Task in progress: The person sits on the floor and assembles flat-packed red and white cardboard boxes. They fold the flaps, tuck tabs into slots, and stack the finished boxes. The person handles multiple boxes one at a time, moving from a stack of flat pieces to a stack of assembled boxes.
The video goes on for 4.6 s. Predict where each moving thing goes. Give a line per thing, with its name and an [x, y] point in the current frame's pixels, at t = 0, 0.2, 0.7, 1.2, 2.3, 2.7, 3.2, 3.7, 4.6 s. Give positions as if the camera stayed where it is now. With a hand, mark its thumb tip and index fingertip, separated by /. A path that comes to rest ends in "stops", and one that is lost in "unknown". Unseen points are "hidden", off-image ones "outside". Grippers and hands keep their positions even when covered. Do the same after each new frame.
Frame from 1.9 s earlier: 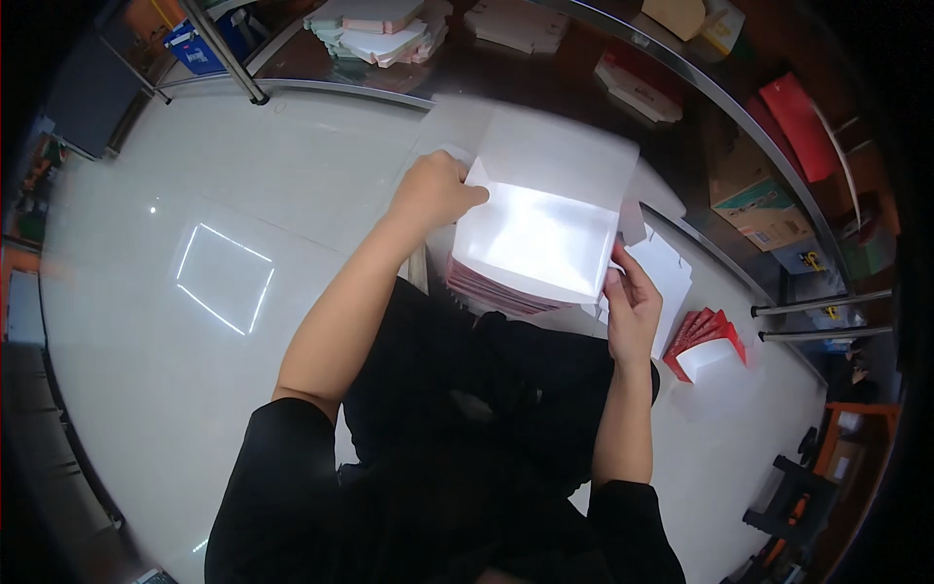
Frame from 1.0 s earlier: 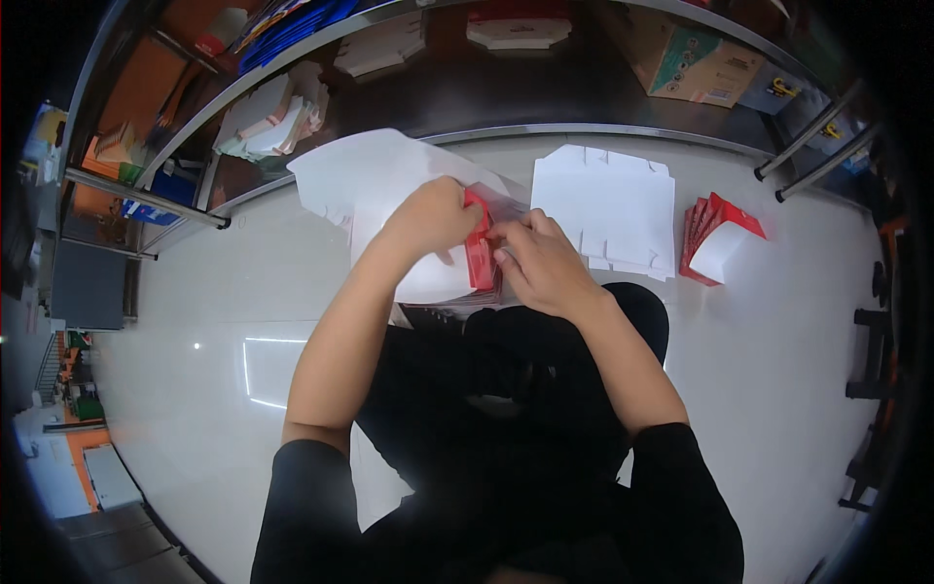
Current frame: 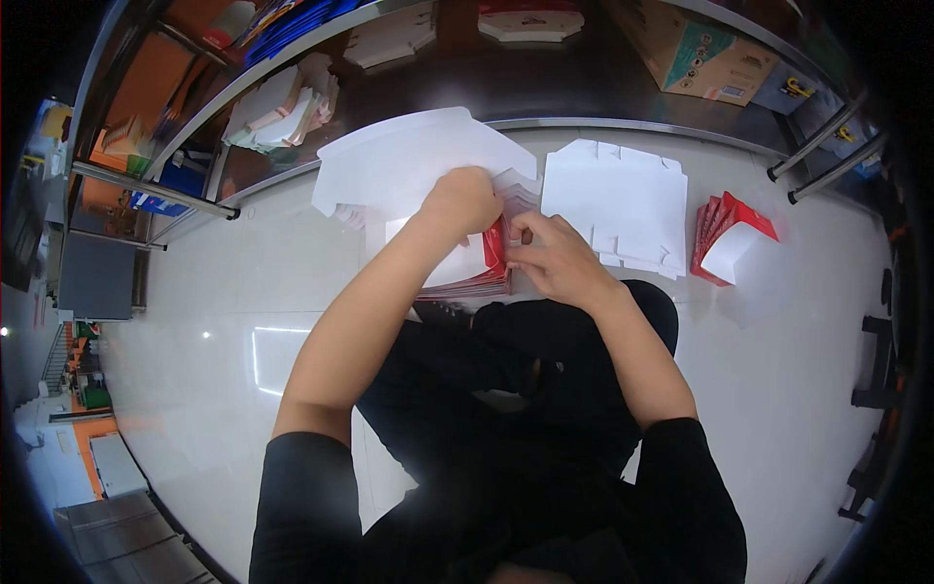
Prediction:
red and white folded box: [430, 204] [437, 213] [440, 224] [433, 223] hidden hidden hidden hidden hidden
red and white folded box: [740, 250] [740, 250] [740, 250] [740, 250] [430, 220] [412, 211] [406, 210] [408, 204] [426, 216]
left hand: [496, 200]/[480, 209] [492, 197]/[469, 220] [385, 224]/[373, 219] [362, 244]/[356, 236] [380, 248]/[376, 236] [368, 253]/[363, 247] [482, 205]/[454, 210] [468, 199]/[454, 203] [399, 209]/[365, 222]
right hand: [518, 268]/[512, 259] [517, 268]/[514, 256] [512, 238]/[511, 227] [635, 220]/[636, 215] [461, 295]/[416, 279] [506, 233]/[504, 210] [490, 262]/[487, 227] [498, 250]/[499, 240] [512, 280]/[517, 243]

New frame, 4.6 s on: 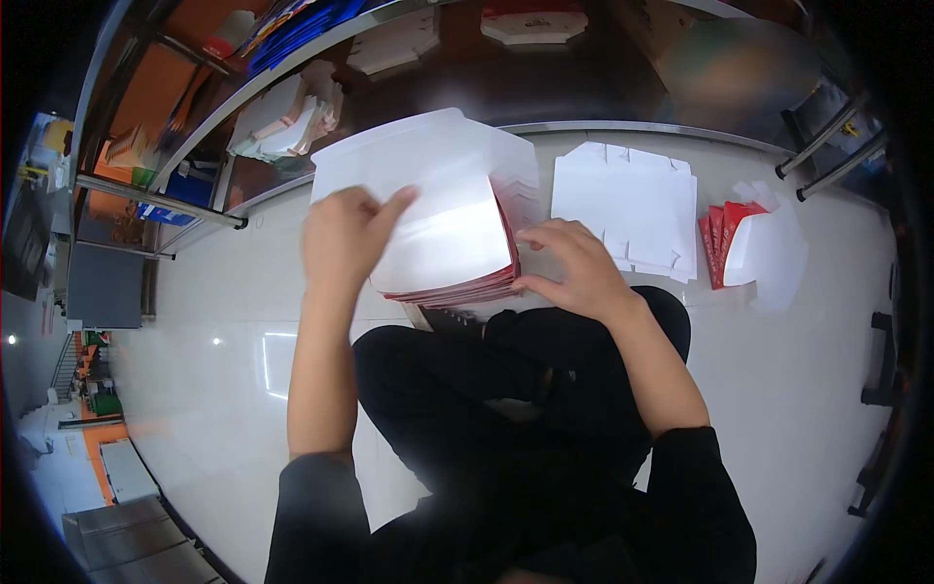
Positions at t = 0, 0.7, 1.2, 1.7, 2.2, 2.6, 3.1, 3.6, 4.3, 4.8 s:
red and white folded box: [760, 250] [779, 247] [521, 210] [441, 190] [419, 206] [402, 196] [416, 193] [431, 194] [438, 223] [427, 224]
left hand: [410, 205]/[374, 220] [521, 264]/[513, 204] [447, 269]/[434, 237] [382, 240]/[383, 230] [368, 246]/[371, 234] [454, 204]/[434, 220] [479, 210]/[457, 218] [488, 210]/[471, 207] [391, 230]/[391, 201] [370, 258]/[366, 216]
right hand: [526, 276]/[531, 238] [742, 245]/[748, 240] [594, 300]/[563, 287] [574, 195]/[571, 181] [513, 221]/[511, 189] [501, 250]/[503, 205] [511, 259]/[512, 239] [518, 281]/[517, 271] [514, 287]/[485, 259] [509, 282]/[481, 267]

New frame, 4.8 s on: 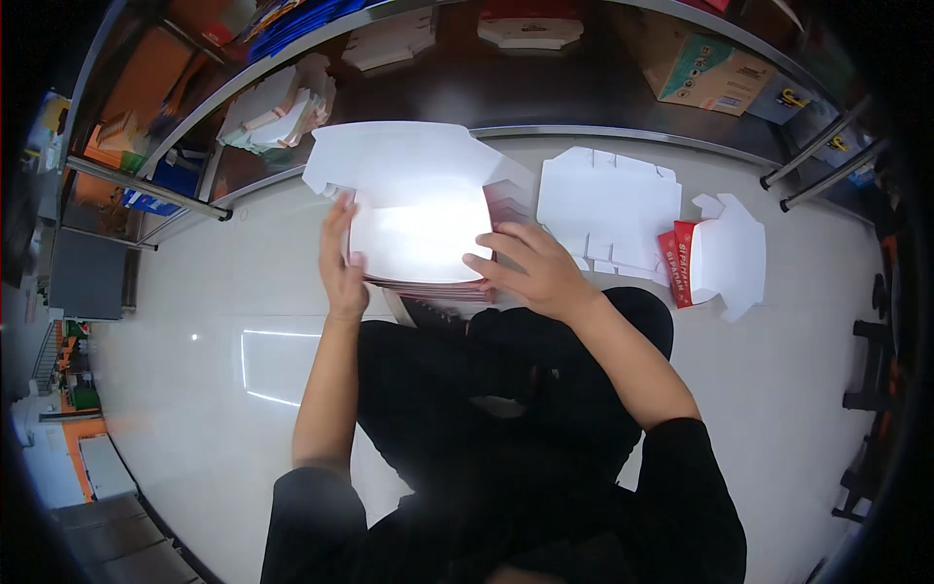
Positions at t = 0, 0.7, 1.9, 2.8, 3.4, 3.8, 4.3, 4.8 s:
red and white folded box: [419, 216] [442, 207] hidden hidden hidden hidden hidden hidden
red and white folded box: [721, 258] [721, 258] [471, 181] [448, 166] [432, 184] [408, 185] [402, 186] [408, 193]
stack of nested red boxes: [430, 285] [454, 275] [437, 285] stops
left hand: [359, 249]/[356, 207] [363, 260]/[382, 236] [388, 221]/[387, 198] [364, 210]/[368, 191] [361, 222]/[364, 204] [462, 196]/[437, 202] [469, 190]/[456, 195] [468, 192]/[463, 187]
right hand: [497, 277]/[471, 261] [499, 277]/[500, 203] [502, 252]/[471, 227] [531, 196]/[524, 173] [514, 224]/[511, 190] [492, 261]/[493, 226] [486, 280]/[494, 241] [500, 270]/[500, 258]

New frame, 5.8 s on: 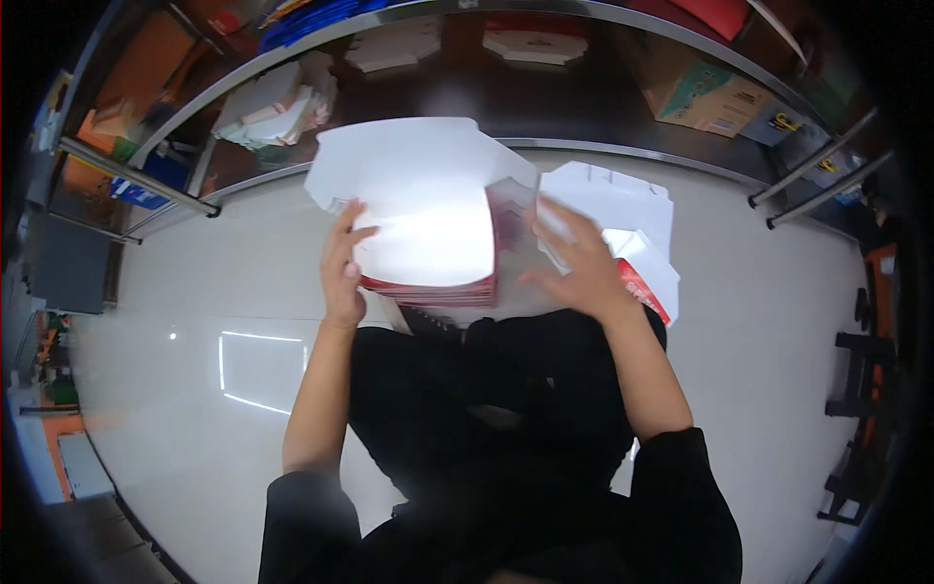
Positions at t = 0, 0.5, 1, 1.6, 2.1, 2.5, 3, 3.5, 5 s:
red and white folded box: [645, 277] [647, 274] [401, 195] [391, 207] [387, 201] [413, 188] [437, 185] [432, 192] [349, 152]
stack of nested red boxes: [435, 289] [430, 292] [430, 288] [441, 291] [441, 291] [441, 291] [441, 291] [441, 291] [401, 209]
left hand: [358, 260]/[375, 228] [369, 274]/[368, 235] [397, 289]/[363, 232] [359, 237]/[360, 234] [414, 201]/[394, 221] [486, 198]/[466, 205] [476, 197]/[455, 198] [481, 200]/[463, 201] [315, 210]/[350, 197]
right hand: [543, 267]/[540, 218] [673, 271]/[674, 270] [507, 279]/[481, 272] [549, 199]/[548, 187] [495, 243]/[499, 210] [494, 254]/[501, 226] [493, 277]/[497, 256] [489, 289]/[491, 270] [433, 246]/[434, 219]

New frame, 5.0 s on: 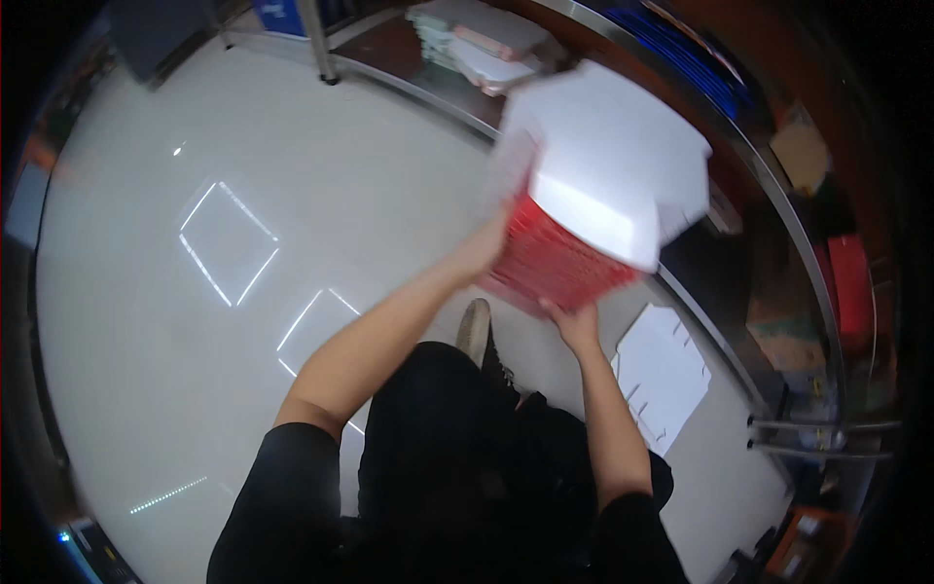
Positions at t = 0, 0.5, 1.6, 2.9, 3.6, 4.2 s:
red and white folded box: [598, 182] [537, 86] [539, 69] stops
stack of nested red boxes: [562, 255] [499, 141] stops
flat red and white box blank: [660, 377] [660, 377] [650, 366] [622, 305] [611, 278] [625, 314]
left hand: [507, 191]/[528, 203] [420, 101]/[419, 112] [543, 328]/[547, 294] [533, 254]/[537, 239] [526, 249]/[524, 241] [538, 286]/[537, 256]
right hand: [543, 299]/[560, 277] [510, 226]/[551, 190] [651, 410]/[668, 420] [658, 366]/[665, 352] [652, 341]/[657, 332] [668, 352]/[678, 348]

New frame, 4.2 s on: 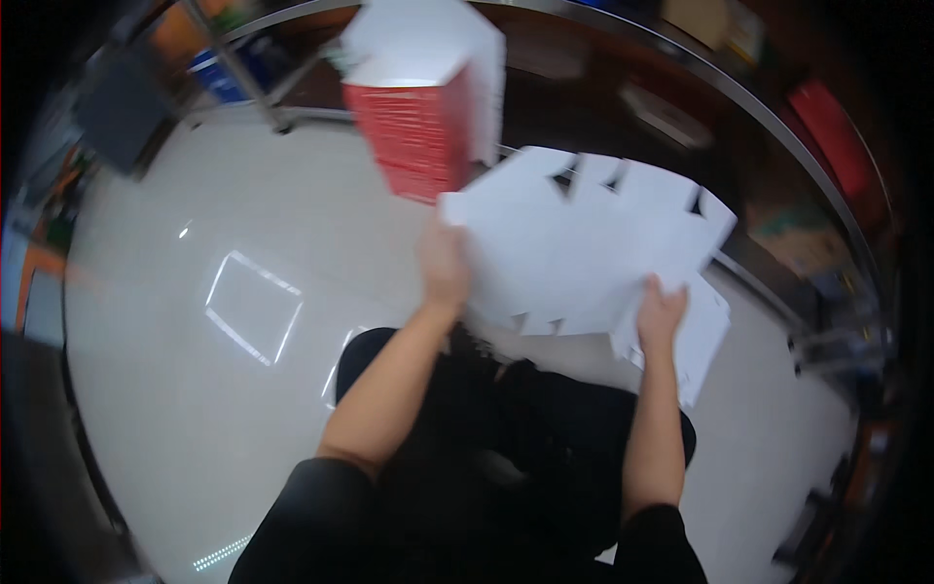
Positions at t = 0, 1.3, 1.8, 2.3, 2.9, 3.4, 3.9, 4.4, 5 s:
flat red and white box blank: [576, 245] [548, 246] [564, 256] [565, 285] [564, 284] [557, 286] [578, 228] [558, 232] [561, 229]
left hand: [459, 237]/[454, 211] [466, 206]/[470, 193] [510, 255]/[512, 245] [534, 282]/[540, 271] [528, 252]/[540, 254] [505, 244]/[503, 229] [495, 214]/[460, 188] [483, 209]/[483, 220] [507, 224]/[497, 229]
right hand: [654, 279]/[666, 273] [656, 239]/[626, 261] [664, 251]/[620, 248] [650, 278]/[593, 268] [630, 263]/[593, 252] [619, 283]/[621, 264] [649, 274]/[652, 254] [629, 284]/[637, 257] [627, 278]/[642, 258]

